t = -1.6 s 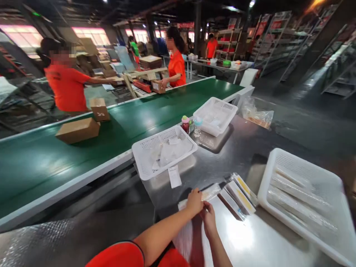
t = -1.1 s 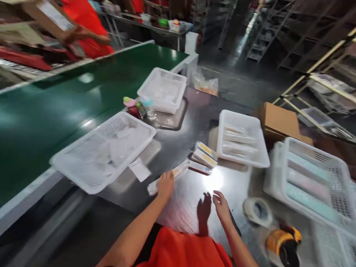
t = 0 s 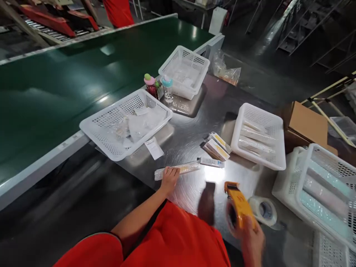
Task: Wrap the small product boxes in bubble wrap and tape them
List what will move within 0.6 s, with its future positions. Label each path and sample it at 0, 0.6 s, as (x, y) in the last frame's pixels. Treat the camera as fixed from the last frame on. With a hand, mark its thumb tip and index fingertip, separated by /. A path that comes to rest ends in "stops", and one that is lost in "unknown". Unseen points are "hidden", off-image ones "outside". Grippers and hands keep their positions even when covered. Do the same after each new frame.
orange tape dispenser: (239, 210) (175, 175)
left hand: (175, 174)/(180, 170) (173, 171)/(175, 160)
right hand: (234, 204)/(230, 206) (185, 170)/(185, 178)

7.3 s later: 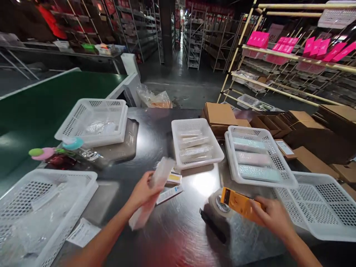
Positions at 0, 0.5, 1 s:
long bubble-wrapped product box: (152, 192) (199, 140) (196, 143)
orange tape dispenser: (239, 205) (250, 213) (262, 221)
left hand: (163, 185)/(158, 174) (203, 148)/(204, 139) (214, 201)/(213, 199)

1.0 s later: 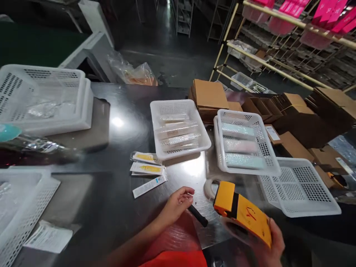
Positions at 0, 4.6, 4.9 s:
orange tape dispenser: (243, 215) hidden (232, 197)
long bubble wrap sheet: hidden outside (88, 266)
right hand: (271, 218)/(251, 221) (115, 238)/(126, 240) (137, 229)/(141, 232)

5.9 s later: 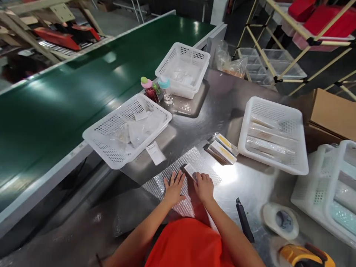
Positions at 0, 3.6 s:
slim white product box: (195, 175) (200, 168)
left hand: (183, 196)/(185, 175) (200, 170)/(197, 175)
right hand: (196, 181)/(196, 175) (202, 173)/(201, 169)

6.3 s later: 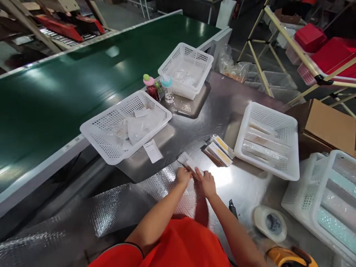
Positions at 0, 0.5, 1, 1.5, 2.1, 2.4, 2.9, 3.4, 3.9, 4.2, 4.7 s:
slim white product box: (191, 166) (189, 169) (195, 162) (194, 163) (195, 164) (190, 166) (188, 169) (191, 173) stops
black utility knife: (233, 210) (233, 210) (233, 210) (233, 210) (233, 210) (233, 210) (233, 210) (238, 218) (174, 171) (170, 165) (202, 224)
long bubble wrap sheet: (150, 193) (145, 198) (144, 193) (143, 197) (145, 195) (145, 196) (143, 194) (140, 192) (134, 196) (130, 194) (134, 194)
right hand: (198, 180)/(195, 168) (195, 180)/(196, 171) (196, 173)/(198, 168) (197, 174)/(197, 169) (198, 174)/(203, 166) (193, 177)/(199, 171) (192, 178)/(197, 173) (236, 221)/(240, 218) (178, 174)/(179, 175) (176, 169)/(177, 170) (206, 227)/(206, 225)

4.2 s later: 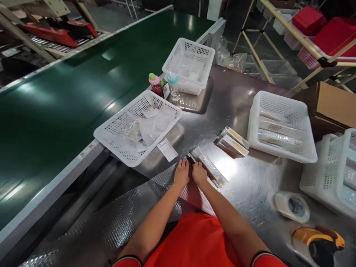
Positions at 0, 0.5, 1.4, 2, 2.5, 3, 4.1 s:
slim white product box: (210, 168) (210, 168) (205, 166) (204, 166) (203, 164) (202, 166) (200, 177)
orange tape dispenser: (318, 245) (318, 245) (318, 245) (318, 245) hidden hidden (324, 251)
black utility knife: (193, 161) (233, 214) (268, 212) stops
long bubble wrap sheet: (153, 194) (157, 194) (160, 199) hidden hidden hidden hidden
left hand: (185, 175)/(188, 161) (191, 176)/(187, 161) (181, 169)/(182, 168) (199, 178)/(197, 175) (201, 170)/(203, 170) (198, 166)/(201, 164) (199, 183)/(203, 178)
right hand: (194, 165)/(194, 166) (232, 218)/(230, 216) (214, 177)/(211, 173) (214, 175)/(212, 172) (214, 173)/(212, 169) (195, 182)/(193, 176) (318, 246)/(318, 256)

